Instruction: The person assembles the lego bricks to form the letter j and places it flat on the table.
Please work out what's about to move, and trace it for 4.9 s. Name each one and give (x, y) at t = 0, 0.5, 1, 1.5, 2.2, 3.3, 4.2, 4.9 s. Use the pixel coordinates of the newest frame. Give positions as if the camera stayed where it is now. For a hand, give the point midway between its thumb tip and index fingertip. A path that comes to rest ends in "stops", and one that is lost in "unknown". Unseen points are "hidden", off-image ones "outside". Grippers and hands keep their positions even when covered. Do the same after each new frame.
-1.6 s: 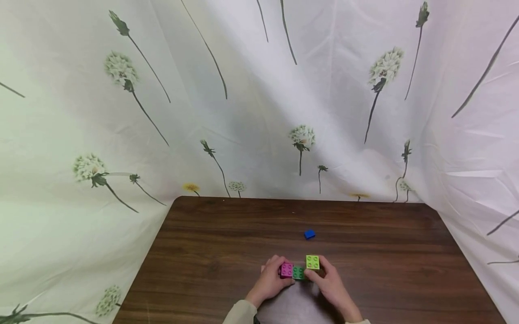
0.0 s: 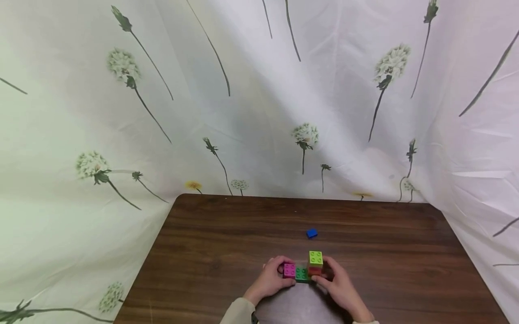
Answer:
right hand: (302, 267) (306, 266) (307, 265) (305, 265) (304, 270) (305, 268) (313, 243) (301, 229)

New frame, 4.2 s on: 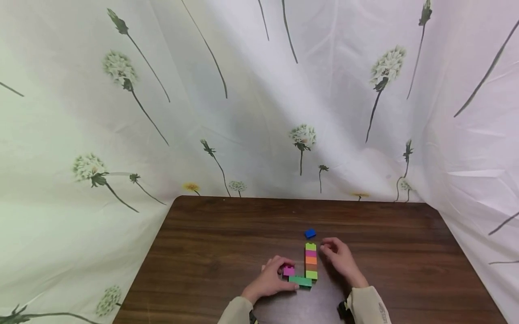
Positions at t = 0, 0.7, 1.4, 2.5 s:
right hand: (311, 244) (300, 230) (301, 233) unknown

